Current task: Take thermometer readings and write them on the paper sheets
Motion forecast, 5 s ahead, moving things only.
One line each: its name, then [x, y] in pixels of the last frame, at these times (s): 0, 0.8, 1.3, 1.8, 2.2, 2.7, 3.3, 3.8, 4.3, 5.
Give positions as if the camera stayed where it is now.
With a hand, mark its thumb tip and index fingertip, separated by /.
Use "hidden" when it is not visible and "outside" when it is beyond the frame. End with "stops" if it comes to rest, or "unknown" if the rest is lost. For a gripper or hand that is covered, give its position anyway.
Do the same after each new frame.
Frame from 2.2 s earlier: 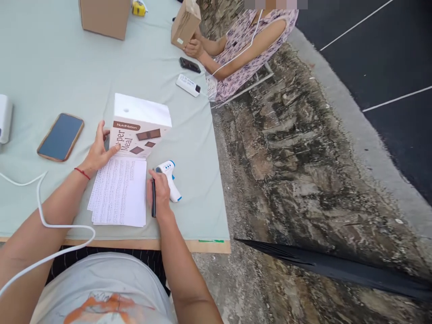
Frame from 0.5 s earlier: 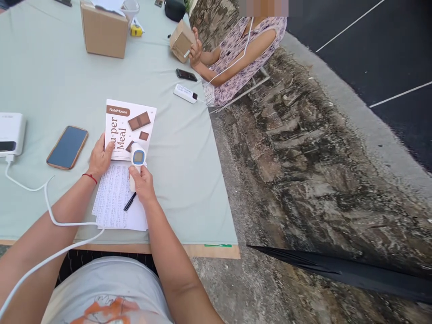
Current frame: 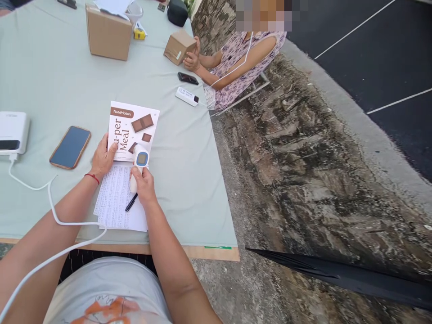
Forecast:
white and blue infrared thermometer: [140, 163] [163, 180] [168, 179] [172, 182] stops
black pen: [132, 201] [132, 201] [132, 201] [135, 189] [158, 180] [151, 182] [150, 184] [152, 188] [154, 188] [157, 191]
left hand: [117, 142]/[116, 134] [124, 149]/[111, 132] [126, 152]/[110, 129] [127, 169]/[109, 135] [128, 183]/[110, 145] stops
right hand: [130, 165]/[130, 169] [151, 187]/[150, 188] [162, 185]/[168, 178] [148, 187]/[140, 186] [148, 187]/[151, 190] [143, 191]/[141, 195] stops

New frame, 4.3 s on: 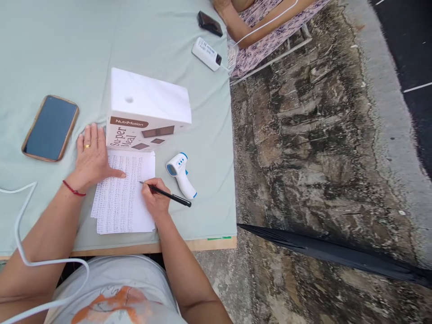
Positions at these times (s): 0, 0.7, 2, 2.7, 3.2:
white Super Meal box: [147, 111] [147, 111] [143, 110] [136, 112] [133, 113]
white and blue infrared thermometer: [180, 174] [180, 174] [180, 174] [182, 159] [165, 141]
black pen: [166, 193] [167, 194] [147, 191] stops
left hand: [129, 174]/[102, 126] [128, 174]/[101, 126] [121, 141]/[96, 109] [109, 133]/[99, 118] [109, 135]/[101, 119]
right hand: [144, 186]/[144, 188] [145, 186]/[145, 189] [156, 181]/[145, 169] [173, 166]/[170, 171] [163, 145]/[154, 151]

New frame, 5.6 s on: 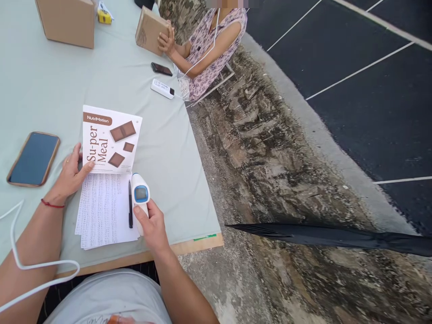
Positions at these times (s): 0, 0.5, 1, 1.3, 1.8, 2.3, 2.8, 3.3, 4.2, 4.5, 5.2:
white Super Meal box: hidden [107, 135] [114, 141] stops
white and blue infrared thermometer: [140, 198] [151, 181] [150, 186] stops
black pen: [130, 204] [130, 204] [131, 206] [133, 206] [148, 205] stops
right hand: [132, 206]/[130, 199] [146, 190]/[155, 182] [133, 197]/[135, 191] [139, 197]/[137, 187] [129, 198]/[128, 197] [126, 201]/[126, 203] [127, 201]/[125, 203] [127, 202]/[126, 203] [129, 200]/[128, 203] stops

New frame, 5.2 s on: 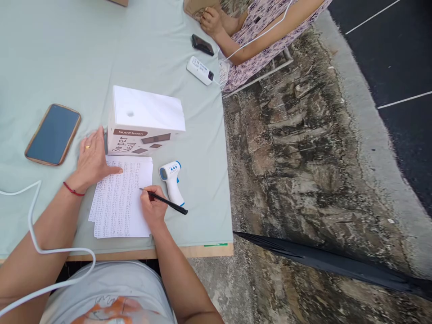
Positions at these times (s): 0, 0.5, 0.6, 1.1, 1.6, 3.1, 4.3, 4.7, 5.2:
white Super Meal box: [144, 121] [143, 123] [143, 120] [134, 121] [131, 122] [127, 115] [141, 120] stops
white and blue infrared thermometer: [171, 181] [171, 181] [171, 181] [170, 174] [159, 128] [171, 182] stops
black pen: [164, 201] [143, 200] [144, 199] [140, 197] [140, 197] [140, 197] [172, 204] [161, 204] [159, 205]
left hand: [124, 170]/[107, 126] [121, 152]/[102, 117] [120, 150]/[100, 117] [109, 138]/[100, 122] [108, 138]/[107, 126] [113, 145]/[100, 117] [119, 162]/[106, 119] [121, 163]/[107, 121] [123, 163]/[108, 121]
right hand: [144, 190]/[143, 193] [152, 189]/[147, 175] [152, 190]/[145, 175] [165, 180]/[169, 177] [151, 135]/[147, 146] [159, 192]/[158, 188] [152, 192]/[153, 194] [142, 193]/[140, 195] [140, 194]/[139, 196]

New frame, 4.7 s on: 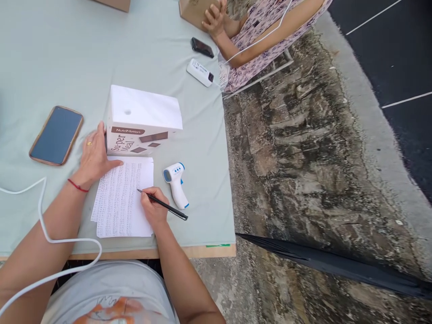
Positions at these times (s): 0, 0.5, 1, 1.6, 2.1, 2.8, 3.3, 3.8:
left hand: [122, 164]/[109, 122] [125, 164]/[110, 122] [123, 164]/[107, 118] [122, 164]/[109, 120] [123, 162]/[110, 123] [123, 163]/[108, 123] [126, 161]/[108, 122] [122, 149]/[103, 119]
right hand: [143, 193]/[141, 195] [142, 194]/[140, 196] [142, 195]/[141, 197] [143, 194]/[142, 197] [145, 194]/[144, 196] [144, 194]/[143, 197] [145, 193]/[145, 196] [151, 189]/[148, 182]

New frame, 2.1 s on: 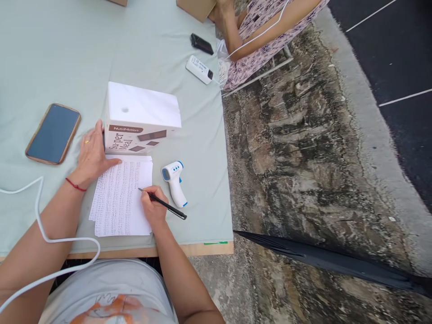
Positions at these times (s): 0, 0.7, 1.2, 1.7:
left hand: [121, 161]/[108, 122] [122, 162]/[106, 121] [124, 160]/[106, 121] [120, 148]/[101, 118]
right hand: [144, 193]/[142, 195] [142, 193]/[142, 195] [144, 192]/[143, 195] [150, 188]/[147, 181]

